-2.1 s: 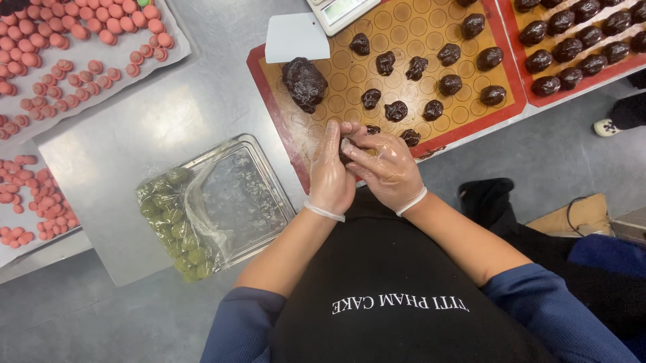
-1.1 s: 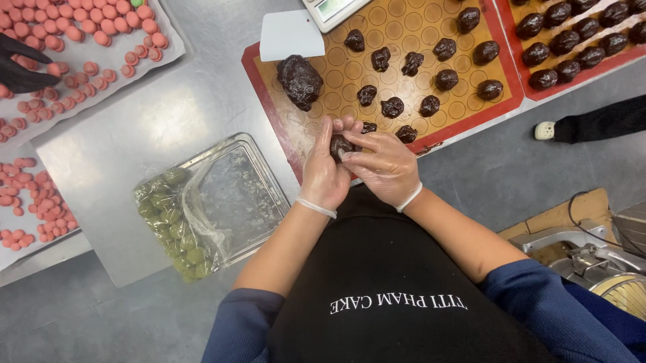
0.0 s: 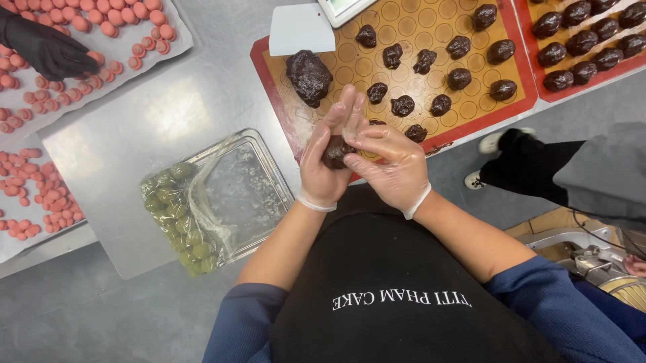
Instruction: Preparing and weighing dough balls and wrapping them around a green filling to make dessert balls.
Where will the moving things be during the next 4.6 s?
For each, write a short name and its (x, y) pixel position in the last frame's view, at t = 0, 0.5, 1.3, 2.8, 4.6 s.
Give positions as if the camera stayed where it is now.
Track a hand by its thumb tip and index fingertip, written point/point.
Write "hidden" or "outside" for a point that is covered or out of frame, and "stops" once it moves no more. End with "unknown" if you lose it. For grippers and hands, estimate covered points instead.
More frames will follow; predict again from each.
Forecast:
left hand: (326, 129)/(344, 103) (333, 145)/(352, 118) (317, 120)/(349, 97) (346, 145)/(381, 130) (300, 263)/(303, 235)
right hand: (348, 161)/(351, 140) (351, 147)/(347, 144) (354, 143)/(351, 132) (317, 187)/(301, 155) (440, 1)/outside

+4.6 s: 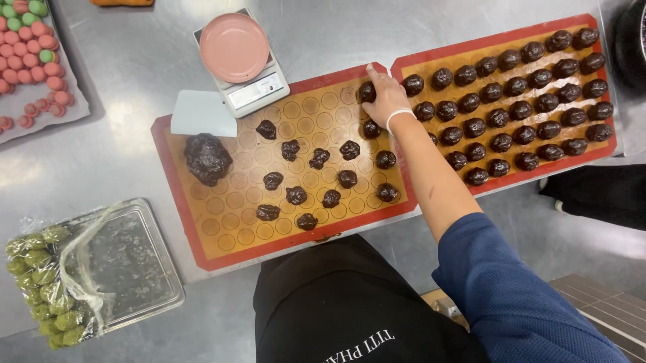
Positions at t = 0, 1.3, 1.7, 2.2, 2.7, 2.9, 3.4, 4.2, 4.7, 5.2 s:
dark chocolate dough ball: hidden (282, 211) (290, 208) (310, 198) (320, 202) (338, 196) (410, 176) (398, 182) stops
dark chocolate dough ball: (386, 159) (376, 151) (380, 129) stops
dark chocolate dough ball: (388, 192) (388, 192) (388, 192) (388, 169) (389, 149) stops
dark chocolate dough ball: (346, 178) (346, 178) (346, 178) (346, 178) (346, 178) (346, 178) (346, 178) (335, 173) (337, 95) (330, 100)
left hand: outside/(173, 341) (257, 202)/(276, 193) (266, 199)/(282, 192) (285, 191)/(300, 185) (293, 195)/(307, 189) (312, 190)/(324, 184) (345, 187)/(337, 173) (275, 219)/(272, 207) (273, 224)/(270, 211) (288, 214)/(284, 203)
right hand: (362, 105)/(373, 64) (364, 162)/(382, 143) (364, 139)/(386, 116) (366, 190)/(377, 168) (373, 158)/(400, 133) (362, 193)/(374, 160) (385, 192)/(406, 166) (338, 181)/(340, 157) (340, 100)/(345, 66) (351, 155)/(358, 142)

